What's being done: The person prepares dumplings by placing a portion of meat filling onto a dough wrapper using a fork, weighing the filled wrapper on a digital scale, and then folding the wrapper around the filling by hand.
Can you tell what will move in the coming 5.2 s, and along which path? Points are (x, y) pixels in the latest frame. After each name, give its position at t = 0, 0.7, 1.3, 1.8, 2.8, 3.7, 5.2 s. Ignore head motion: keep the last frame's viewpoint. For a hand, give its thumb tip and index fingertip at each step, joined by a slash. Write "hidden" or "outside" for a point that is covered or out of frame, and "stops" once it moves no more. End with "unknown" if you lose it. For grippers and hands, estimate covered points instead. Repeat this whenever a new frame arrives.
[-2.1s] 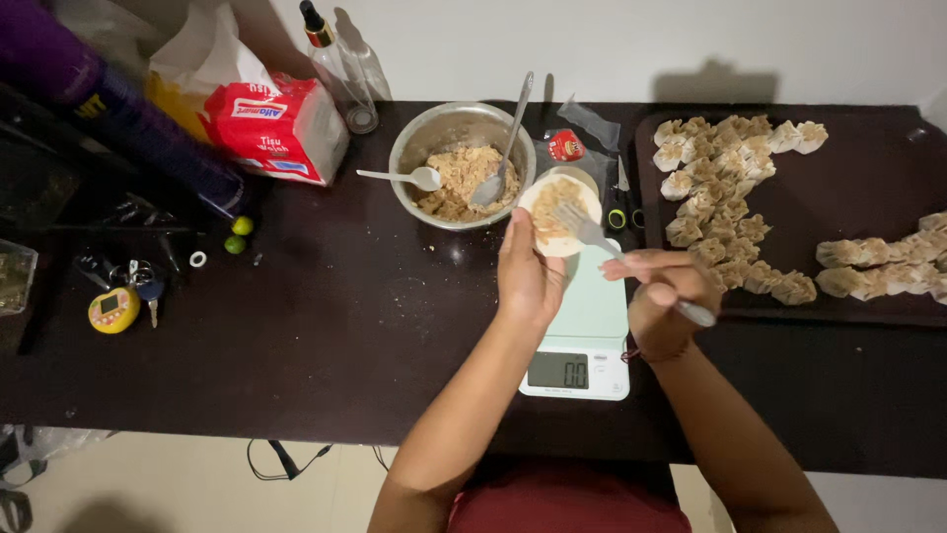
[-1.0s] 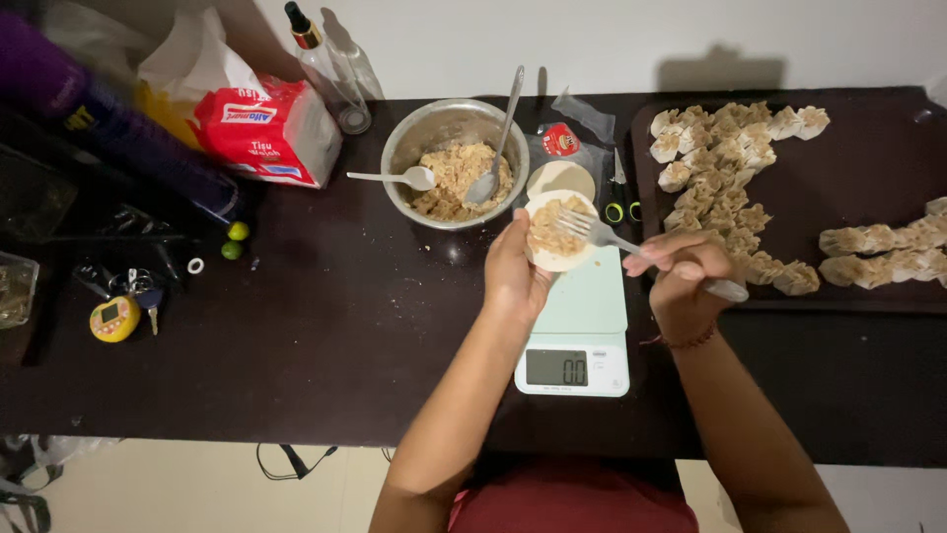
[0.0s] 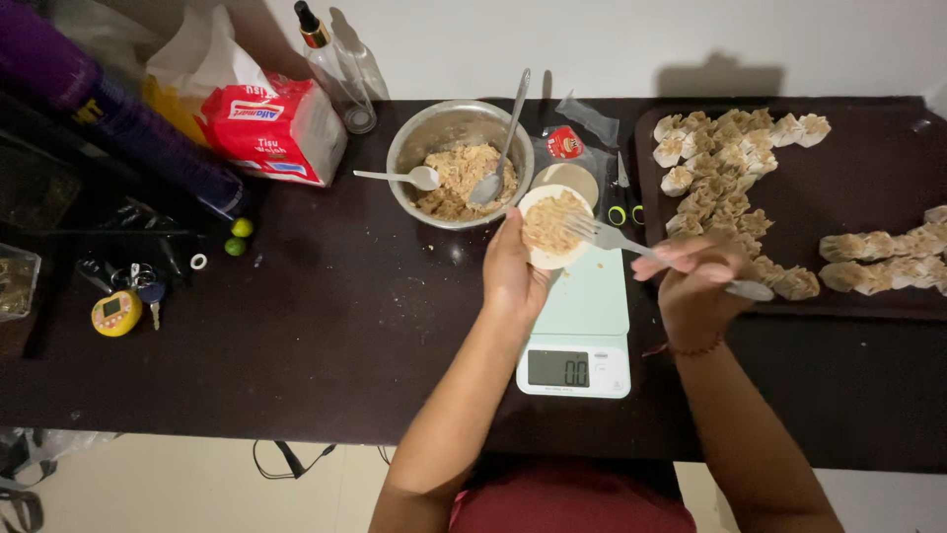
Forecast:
metal fork: (663, 258) (666, 257) (638, 267) (658, 262) (665, 260) stops
right hand: (721, 266)/(686, 264) (704, 249)/(683, 260) (659, 278)/(645, 277) (695, 282)/(670, 274) (702, 278)/(677, 270) (709, 271)/(700, 276) (707, 275)/(695, 269)

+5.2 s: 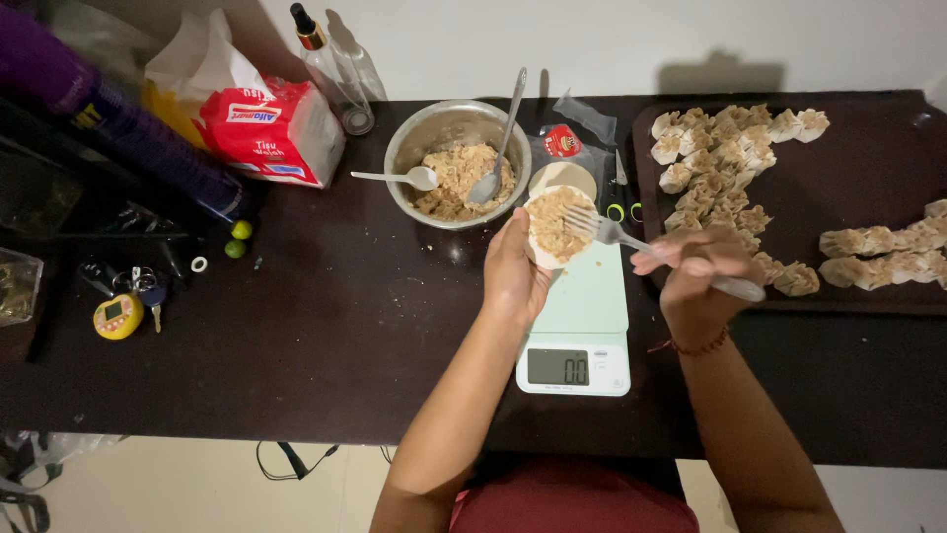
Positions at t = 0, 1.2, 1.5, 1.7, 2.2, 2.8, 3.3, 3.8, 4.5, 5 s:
metal fork: (661, 255) (666, 240) (682, 238) (694, 237) (669, 246) (644, 258) (588, 274) (607, 277) (625, 281) (610, 284)
dumpling wrapper with meat filling: (559, 225) (554, 216) (553, 217) (545, 213) (545, 216) (543, 222) (538, 218) (544, 217) (534, 214) (534, 218)
left hand: (521, 213)/(542, 203) (517, 204)/(542, 194) (512, 206)/(545, 193) (506, 208)/(533, 191) (479, 202)/(527, 188) (508, 208)/(528, 200) (490, 205)/(526, 192) (510, 212)/(527, 197) (500, 211)/(520, 196) (495, 213)/(517, 198)
right hand: (703, 272)/(692, 266) (684, 239)/(682, 241) (730, 228)/(708, 225) (748, 218)/(710, 230) (686, 234)/(681, 245) (664, 276)/(653, 276) (582, 289)/(594, 289) (608, 302)/(610, 290) (676, 309)/(627, 293) (641, 302)/(620, 305)

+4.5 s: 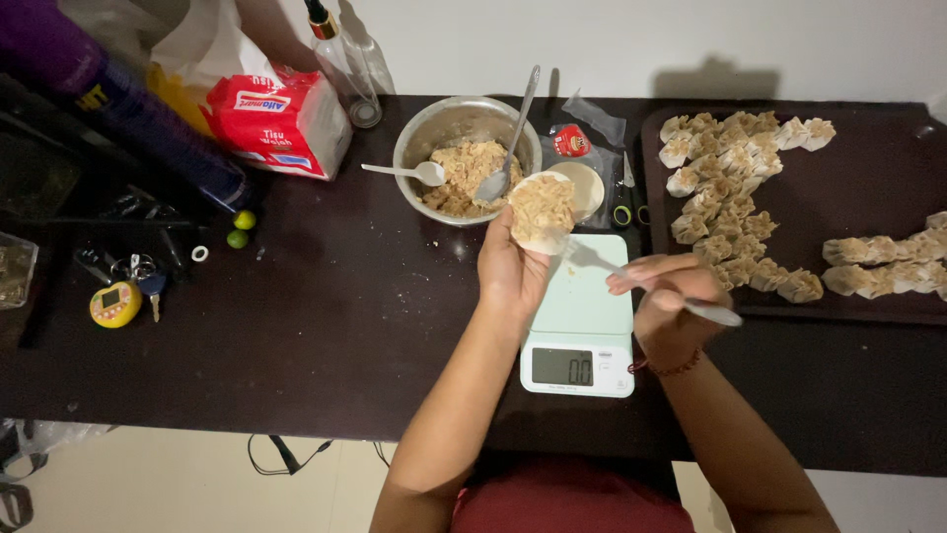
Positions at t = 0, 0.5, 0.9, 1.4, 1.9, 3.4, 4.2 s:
metal fork: (639, 280) (618, 284) (631, 269) (651, 265) (638, 260) (662, 259) (625, 264)
left hand: (508, 208)/(528, 193) (503, 210)/(525, 195) (516, 211)/(533, 195) (514, 208)/(535, 192) (520, 209)/(544, 197) (492, 197)/(514, 182) (477, 197)/(540, 181)
right hand: (690, 309)/(640, 292) (649, 302)/(627, 305) (648, 281)/(639, 284) (711, 258)/(671, 270) (690, 247)/(649, 268) (720, 276)/(689, 271) (640, 271)/(628, 283)

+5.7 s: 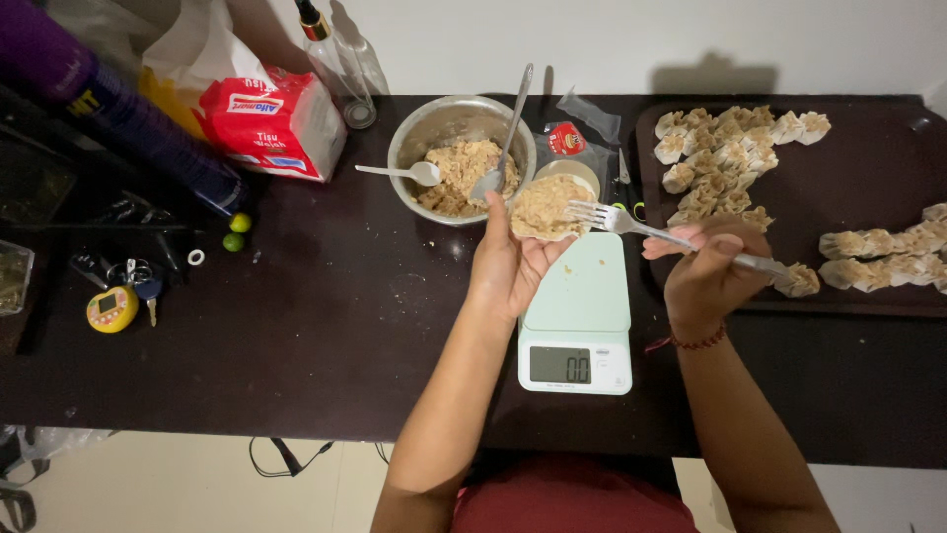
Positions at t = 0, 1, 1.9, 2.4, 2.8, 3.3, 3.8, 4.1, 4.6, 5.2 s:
metal fork: (678, 241) (657, 252) (671, 265) (691, 243) (699, 234) (704, 210) (491, 198) hidden hidden hidden
dumpling wrapper with meat filling: (552, 209) (553, 213) (532, 214) (575, 247) (573, 251) (535, 222) (420, 201) (393, 193) (526, 171) (588, 201)
left hand: (487, 194)/(553, 189) (485, 195)/(548, 186) (458, 202)/(524, 182) (510, 200)/(580, 216) (507, 198)/(580, 221) (462, 196)/(528, 185) (348, 212)/(392, 182) (316, 205)/(365, 172) (443, 164)/(505, 134) (502, 197)/(571, 171)
right hand: (728, 235)/(700, 255) (701, 238)/(671, 253) (718, 282)/(691, 272) (751, 226)/(707, 240) (768, 215)/(727, 225) (782, 216)/(725, 202) (477, 195)/(497, 196) (444, 203)/(454, 200) (548, 212)/(565, 188) (606, 237)/(623, 219)

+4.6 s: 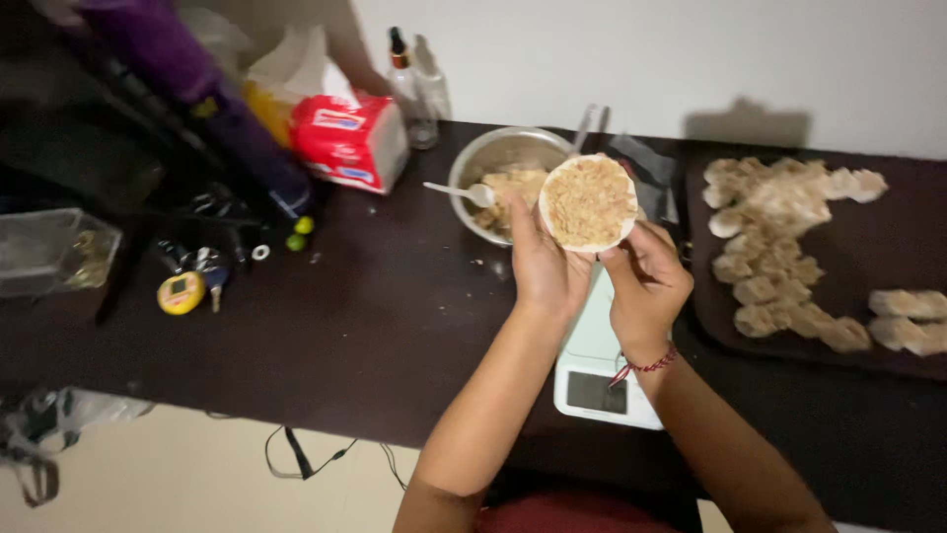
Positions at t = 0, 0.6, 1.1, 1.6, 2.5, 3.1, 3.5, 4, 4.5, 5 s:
dumpling wrapper with meat filling: (587, 203) (642, 237) (646, 244) (649, 246) (630, 251) (628, 256) (609, 259) (618, 264) stops
left hand: (509, 190)/(568, 168) (559, 226)/(626, 207) (562, 234)/(638, 214) (565, 240)/(637, 215) (553, 226)/(635, 207) (552, 230)/(642, 209) (533, 230)/(621, 201) (541, 232)/(633, 206) (545, 227)/(636, 208) (550, 224)/(643, 214)
right hand: (605, 244)/(625, 222) (657, 273)/(676, 257) (651, 274)/(667, 263) (657, 272)/(667, 271) (651, 277)/(654, 274) (647, 275)/(655, 267) (637, 284)/(635, 281) (638, 285)/(653, 272) (640, 282)/(645, 271) (649, 282)/(644, 277)

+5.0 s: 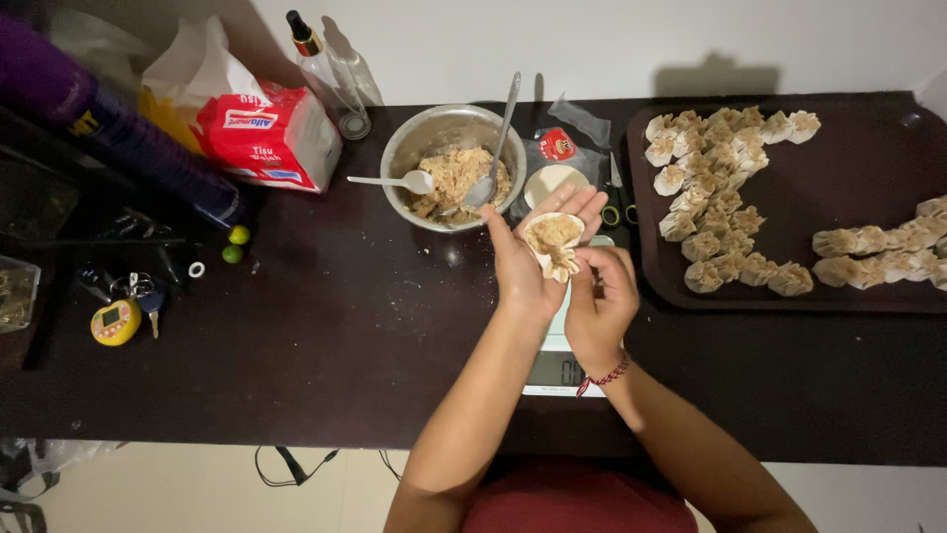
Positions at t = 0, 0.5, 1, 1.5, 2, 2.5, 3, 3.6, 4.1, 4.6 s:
left hand: (482, 207)/(574, 185) (461, 221)/(550, 172) (472, 216)/(565, 181) (474, 213)/(559, 181) (489, 223)/(563, 183) (474, 223)/(561, 184) (479, 225)/(562, 189) (481, 214)/(571, 192) (466, 224)/(553, 196) (485, 207)/(581, 205)
right hand: (582, 255)/(577, 251) (577, 253)/(583, 243) (571, 255)/(572, 245) (572, 259)/(567, 255) (587, 251)/(585, 249) (580, 252)/(587, 240) (581, 253)/(576, 250) (576, 249)/(579, 237) (574, 255)/(566, 248) (568, 251)/(571, 232)

